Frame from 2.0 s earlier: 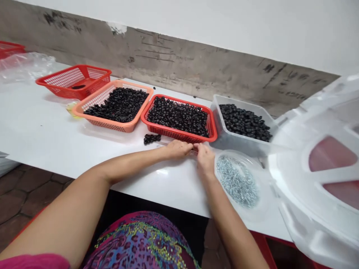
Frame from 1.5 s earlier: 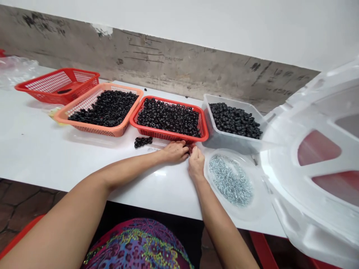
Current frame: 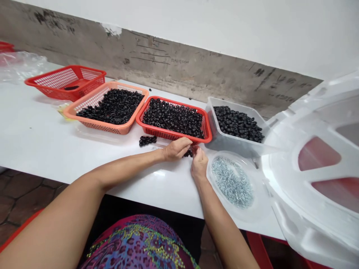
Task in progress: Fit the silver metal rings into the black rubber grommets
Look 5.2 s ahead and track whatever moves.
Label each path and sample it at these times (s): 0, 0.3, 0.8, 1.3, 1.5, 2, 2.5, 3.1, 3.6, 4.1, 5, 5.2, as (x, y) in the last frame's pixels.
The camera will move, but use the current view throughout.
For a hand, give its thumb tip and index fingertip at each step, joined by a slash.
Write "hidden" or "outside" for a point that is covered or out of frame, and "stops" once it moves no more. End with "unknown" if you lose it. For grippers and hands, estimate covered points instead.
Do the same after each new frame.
black rubber grommet: hidden hidden hidden hidden hidden hidden hidden (158, 141) (154, 153) (153, 149) (161, 143) (161, 145)
left hand: (189, 146)/(194, 147) (146, 112)/(150, 114) (146, 127)/(148, 130) (145, 126)/(148, 129) (146, 129)/(148, 133) (154, 142)/(155, 142) (156, 140)/(156, 141) (157, 143)/(160, 141) (152, 159)/(156, 158) (152, 152)/(154, 151) (163, 140)/(164, 141) (164, 142)/(165, 145)
right hand: (199, 148)/(192, 145) (186, 155)/(184, 147) (188, 154)/(187, 146) (174, 130)/(170, 131) (168, 123)/(165, 124) (174, 145)/(172, 146) (157, 153)/(158, 153) (170, 149)/(166, 147) (171, 148)/(168, 149) (168, 147)/(164, 142) (166, 146)/(168, 146) (165, 146)/(166, 147)

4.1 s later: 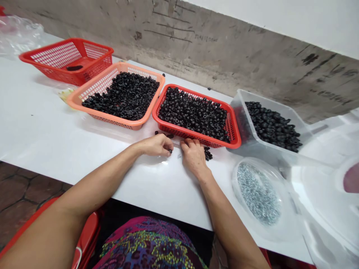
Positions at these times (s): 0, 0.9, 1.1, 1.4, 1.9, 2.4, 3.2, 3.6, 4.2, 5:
black rubber grommet: (170, 152) (180, 147) (182, 151) (184, 154) (180, 145) (182, 147) (182, 150) (183, 151) (184, 154) (183, 158)
small black rubber cap: hidden hidden hidden hidden hidden hidden (193, 152) (189, 153) (185, 154) hidden
left hand: (169, 155)/(171, 154) (184, 145)/(184, 145) (187, 148)/(185, 149) (189, 152)/(185, 153) (183, 145)/(183, 143) (183, 149)/(183, 144) (185, 153)/(185, 148) (186, 154)/(185, 151) (181, 155)/(187, 156) (180, 158)/(186, 162)
right hand: (185, 148)/(179, 142) (187, 152)/(189, 151) (186, 152)/(187, 152) (183, 154)/(187, 154) (206, 150)/(203, 149) (195, 156)/(194, 156) (193, 152)/(192, 148) (190, 154)/(188, 152) (190, 155)/(185, 159) (184, 159)/(185, 161)

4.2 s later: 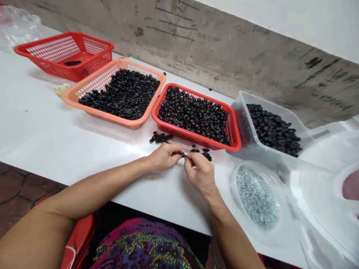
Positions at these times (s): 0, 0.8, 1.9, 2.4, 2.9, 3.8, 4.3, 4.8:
black rubber grommet: (183, 155) (182, 160) (186, 158) (182, 156) (294, 107) hidden hidden hidden
left hand: (180, 157)/(186, 158) (179, 160)/(185, 164) (189, 164)/(193, 156) (184, 161)/(191, 156) (169, 135)/(172, 135) (166, 143)/(169, 142) (170, 145)/(175, 145) (180, 153)/(178, 146)
right hand: (190, 157)/(184, 161) (183, 160)/(184, 163) (187, 162)/(181, 155) (182, 160)/(177, 154) (287, 106)/(305, 90) (195, 152)/(192, 151) (193, 151)/(188, 152) (196, 150)/(189, 147)

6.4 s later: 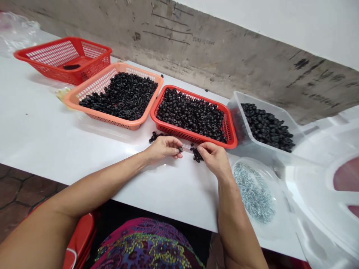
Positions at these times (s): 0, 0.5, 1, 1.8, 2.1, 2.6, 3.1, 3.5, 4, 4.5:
black rubber grommet: (180, 149) (179, 147) (180, 150) (181, 150) (182, 152) stops
left hand: (183, 153)/(182, 147) (182, 151)/(180, 146) (183, 153)/(182, 148) (184, 154)/(183, 150) (181, 155)/(183, 152) (179, 154)/(187, 154) (181, 156)/(187, 158) (181, 156)/(187, 160) (183, 155)/(189, 155) (185, 156)/(188, 153)
right hand: (197, 147)/(195, 150) (193, 150)/(191, 146) (186, 151)/(183, 149) (187, 152)/(182, 151) (186, 153)/(180, 151) (187, 154)/(181, 155) (185, 156)/(184, 158) (182, 158)/(184, 157) (186, 158)/(179, 150) (187, 158)/(180, 151)

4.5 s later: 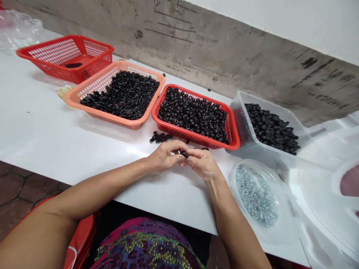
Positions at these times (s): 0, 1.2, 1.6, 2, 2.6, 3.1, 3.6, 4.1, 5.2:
black rubber grommet: (185, 155) (183, 159) (184, 156) (186, 159) (185, 157) (179, 155) (179, 151) hidden (232, 138)
left hand: (186, 157)/(189, 154) (187, 164)/(186, 162) (188, 161)/(186, 159) (187, 160)/(188, 159) (188, 155)/(191, 154) (188, 159)/(194, 154) (190, 155)/(192, 145) (189, 155)/(193, 148) (185, 147)/(186, 145)
right hand: (188, 160)/(181, 151) (188, 165)/(178, 156) (187, 161)/(180, 154) (188, 162)/(180, 156) (188, 159)/(182, 152) (181, 158)/(176, 154) (178, 154)/(177, 151) (177, 153)/(178, 154) (241, 137)/(229, 135)

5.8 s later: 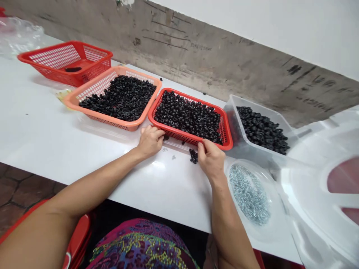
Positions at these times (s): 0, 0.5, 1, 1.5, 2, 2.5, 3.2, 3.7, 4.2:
black rubber grommet: hidden hidden hidden hidden hidden (170, 142) (178, 155) hidden hidden
left hand: (162, 136)/(165, 136) (164, 140)/(170, 137) (164, 141)/(166, 141) (163, 142)/(166, 145) (163, 140)/(166, 142) (172, 139)/(171, 141) (181, 151)/(180, 149) (179, 148)/(176, 148) (179, 148)/(179, 150)
right hand: (200, 143)/(197, 142) (178, 147)/(179, 141) (180, 150)/(178, 152) (175, 156)/(174, 157) (181, 156)/(178, 153) (182, 152)/(179, 155) (180, 151)/(179, 154) (188, 149)/(185, 151) (182, 146)/(178, 157)

